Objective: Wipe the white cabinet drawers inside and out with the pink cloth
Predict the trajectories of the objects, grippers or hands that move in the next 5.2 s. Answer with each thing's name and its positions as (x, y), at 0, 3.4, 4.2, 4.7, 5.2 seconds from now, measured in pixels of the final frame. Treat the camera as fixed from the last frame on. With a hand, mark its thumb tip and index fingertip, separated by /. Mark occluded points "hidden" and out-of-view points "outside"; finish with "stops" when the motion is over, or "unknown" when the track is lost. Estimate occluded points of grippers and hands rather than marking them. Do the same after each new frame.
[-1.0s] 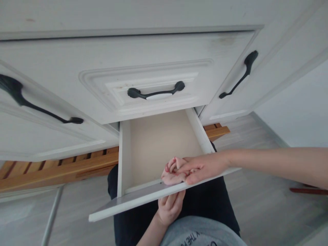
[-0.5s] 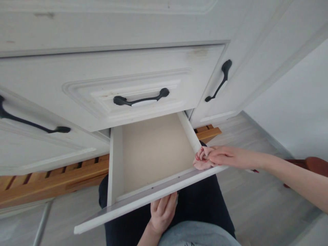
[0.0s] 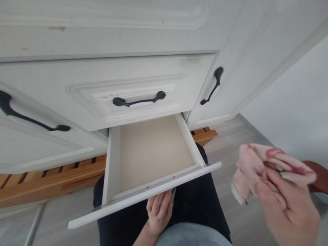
pink cloth with red print: (266, 171) (115, 135) (187, 123) (108, 139) (122, 151)
white drawer with black handle: (153, 184) (148, 133) stops
left hand: (166, 196)/(170, 194) (154, 175)/(157, 158) unknown
right hand: (246, 178)/(244, 160) (119, 140)/(105, 140) (190, 129)/(184, 127) (111, 147)/(97, 143) (116, 160)/(116, 159)

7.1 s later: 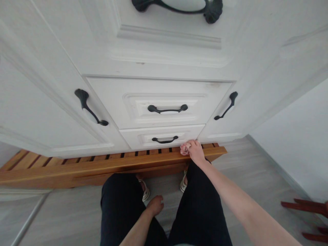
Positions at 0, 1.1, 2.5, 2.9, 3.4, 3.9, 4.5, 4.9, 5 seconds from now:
pink cloth with red print: (187, 148) (159, 151) (184, 178) (179, 183) (179, 189) (178, 197) (167, 237) (168, 199) (163, 194)
left hand: (165, 204)/(163, 199) (167, 203)/(166, 199) (160, 201)/(163, 190) (154, 188)/(157, 180) (157, 198)/(158, 192) (153, 202)/(154, 192) (158, 190)/(165, 199) (149, 197)/(152, 184) (142, 197)/(146, 187)
right hand: (189, 146)/(186, 146) (157, 154)/(155, 148) (187, 176)/(186, 171) (187, 173)/(183, 172) unknown

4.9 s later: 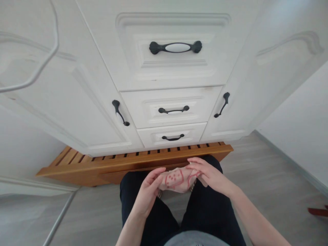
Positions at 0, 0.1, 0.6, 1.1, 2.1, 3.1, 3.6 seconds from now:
pink cloth with red print: (177, 180) (173, 177) (172, 179) (169, 187) (188, 174) (180, 189) (184, 179)
left hand: (163, 175)/(164, 169) (158, 173)/(159, 170) (163, 182)/(157, 164) (152, 177)/(146, 162) (159, 180)/(160, 183) (176, 177)/(174, 166) (173, 177)/(176, 174)
right hand: (195, 172)/(186, 169) (197, 170)/(189, 162) (198, 163)/(197, 163) (183, 171)/(179, 178) (202, 156)/(202, 160) (193, 172)/(185, 164) (188, 183)/(181, 173)

